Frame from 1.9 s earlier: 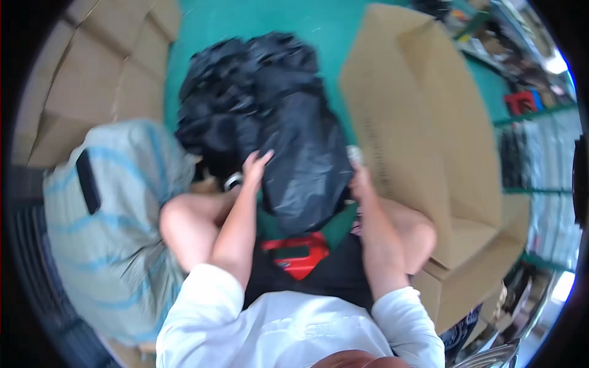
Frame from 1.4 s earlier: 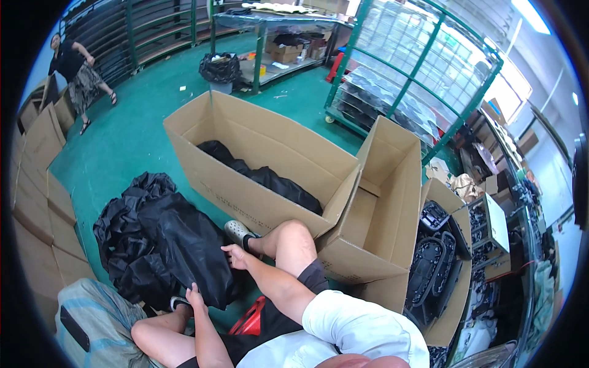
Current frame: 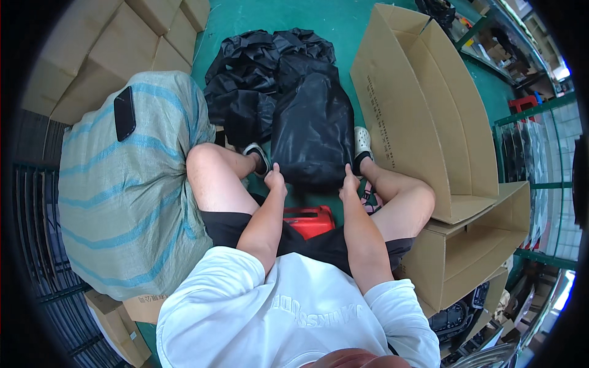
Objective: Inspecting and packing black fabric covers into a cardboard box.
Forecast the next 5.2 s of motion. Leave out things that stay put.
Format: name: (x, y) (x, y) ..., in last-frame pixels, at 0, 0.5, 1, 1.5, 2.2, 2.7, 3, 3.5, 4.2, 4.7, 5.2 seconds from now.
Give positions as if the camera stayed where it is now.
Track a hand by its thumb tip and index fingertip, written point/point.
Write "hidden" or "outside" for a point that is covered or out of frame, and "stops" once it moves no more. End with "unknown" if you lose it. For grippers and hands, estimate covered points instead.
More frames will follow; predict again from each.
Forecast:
black fabric cover: hidden hidden hidden hidden (246, 114) (246, 114) (246, 114) (246, 114) (249, 117) (253, 89) (283, 60)
left hand: (279, 162)/(282, 170) (289, 178)/(296, 180) (286, 180)/(295, 182) (272, 156)/(278, 161) (241, 122)/(236, 137) (243, 124)/(243, 134) (246, 124)/(241, 137) (247, 124)/(241, 139) (243, 135)/(243, 144) (224, 43)/(227, 44) outside/(274, 6)
right hand: (348, 165)/(345, 171) (354, 178)/(345, 186) (353, 183)/(342, 190) (375, 130)/(371, 134) (349, 125)/(351, 118) (339, 120)/(340, 113) (337, 120)/(340, 114) (336, 121)/(338, 113) (329, 119)/(331, 111) (324, 109)/(326, 102) (332, 75)/(323, 60)

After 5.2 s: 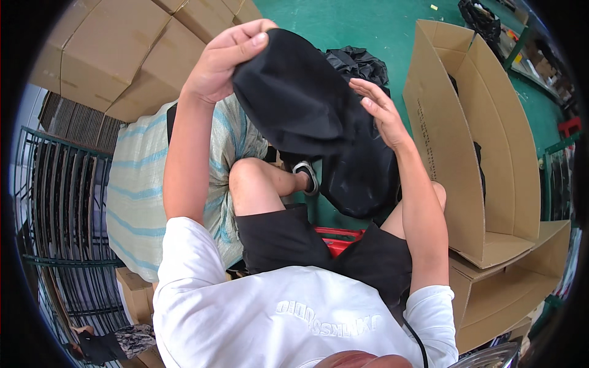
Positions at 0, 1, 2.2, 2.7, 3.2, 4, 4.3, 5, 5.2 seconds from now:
black fabric cover: (296, 94) (375, 167) (344, 172) (359, 143) (364, 152) (355, 155) (353, 159) (357, 154) (357, 154)
left hand: (262, 35)/(278, 42) (334, 159)/(355, 164) (308, 118)/(316, 120) (331, 96)/(335, 96) (345, 111)/(347, 116) (334, 175)/(334, 178) (329, 192)/(333, 198) (316, 187)/(324, 191) (321, 163)/(330, 171)
right hand: (360, 102)/(353, 85) (417, 111)/(405, 109) (405, 132)/(397, 128) (398, 111)/(391, 104) (398, 120)/(397, 121) (390, 181)/(392, 187) (392, 199)/(391, 202) (404, 200)/(405, 202) (402, 157)/(401, 157)

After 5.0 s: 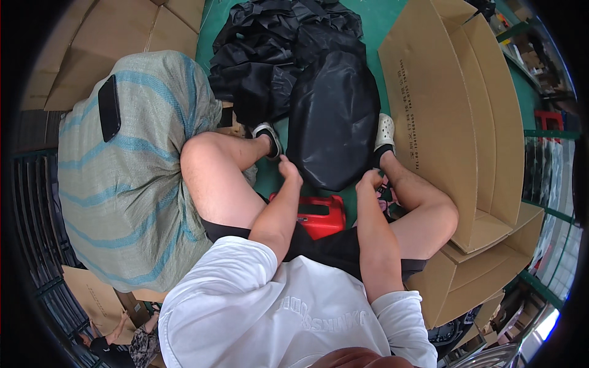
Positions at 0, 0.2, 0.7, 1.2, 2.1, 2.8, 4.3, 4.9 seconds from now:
black fabric cover: hidden hidden hidden (256, 87) (259, 73) (299, 47) (380, 148) (360, 120)
left hand: (281, 152)/(289, 155) (287, 126)/(297, 133) (302, 117)/(300, 124) (264, 103)/(244, 101) (250, 36)/(245, 45) (262, 16)/(261, 16) (345, 159)/(374, 152) (317, 58)/(329, 67)
right hand: (379, 167)/(378, 168) (384, 126)/(382, 125) (376, 117)/(380, 100) (361, 118)/(362, 104) (348, 107)/(350, 94) (335, 74)/(330, 69) (444, 130)/(426, 109) (444, 109)/(435, 104)

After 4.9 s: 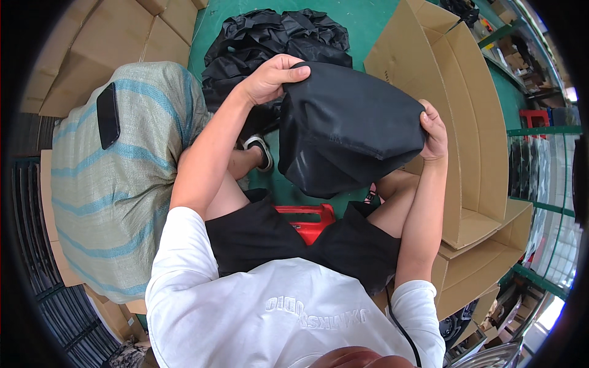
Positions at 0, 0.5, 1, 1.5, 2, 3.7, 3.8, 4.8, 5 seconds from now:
black fabric cover: (348, 127) (345, 256) (350, 243) (333, 90) (328, 93) (312, 134) stops
black fabric cover: hidden hidden hidden hidden hidden (245, 108) (245, 108) (260, 89) (274, 76)
left hand: (308, 71)/(318, 79) (262, 247)/(246, 197) (270, 179)/(266, 171) (302, 58)/(305, 62) (302, 83)/(298, 89) (260, 134)/(257, 136) (262, 128)/(259, 130) (253, 58)/(255, 64) (248, 45)/(253, 51)
right hand: (426, 113)/(417, 109) (442, 241)/(439, 228) (425, 192)/(418, 191) (359, 75)/(358, 79) (358, 90)/(361, 95) (365, 120)/(364, 119) (366, 121)/(365, 120) (343, 125)/(345, 114) (320, 114)/(325, 99)

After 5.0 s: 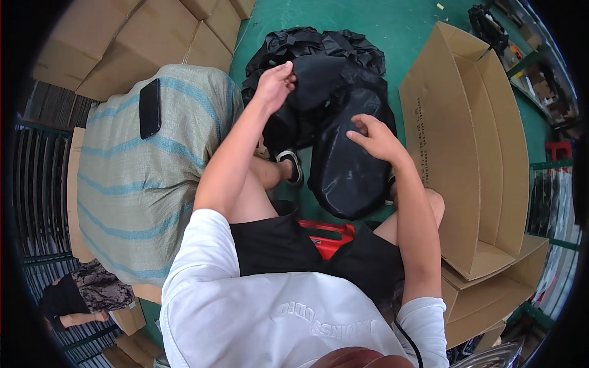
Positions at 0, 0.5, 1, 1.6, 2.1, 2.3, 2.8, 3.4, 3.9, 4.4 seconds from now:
black fabric cover: (311, 95) (338, 88) (340, 160) (357, 211) (358, 143) (357, 131) (355, 145) (352, 152) stops
left hand: (289, 62)/(293, 68) (310, 74)/(314, 79) (340, 91)/(358, 106) (325, 190)/(325, 188) (344, 81)/(348, 88) (342, 82)/(343, 88) (333, 102)/(332, 110) (315, 172)/(314, 175) (309, 184)/(317, 189) (299, 185)/(308, 190)
right hand: (352, 136)/(358, 121) (368, 106)/(368, 87) (408, 128)/(386, 104) (423, 211)/(416, 208) (410, 109)/(405, 114) (395, 94)/(394, 100) (392, 116)/(395, 123) (380, 182)/(383, 187) (390, 197)/(383, 202) (390, 205)/(382, 212)

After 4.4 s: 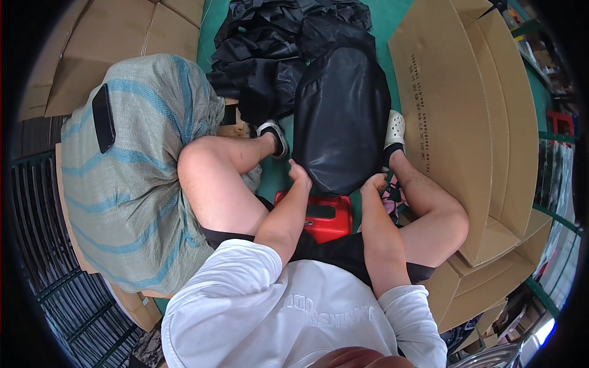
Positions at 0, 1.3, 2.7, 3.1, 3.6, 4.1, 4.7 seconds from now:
black fabric cover: (341, 121) (309, 177) (309, 177) (309, 177) (309, 177) (309, 177) hidden
black fabric cover: hidden (260, 84) (323, 122) (302, 83) (326, 84) (328, 301) (350, 113)
left hand: (286, 157)/(297, 161) (259, 72)/(260, 78) (310, 81)/(323, 77) (217, 19)/(236, 20) (253, 50)/(279, 46) outside/(222, 351) (320, 35)/(325, 42)
right hand: (387, 173)/(379, 179) (356, 98)/(356, 89) (338, 75)/(316, 75) (356, 138)/(323, 103) (405, 89)/(392, 86) (428, 356)/(413, 343) (390, 50)/(387, 56)

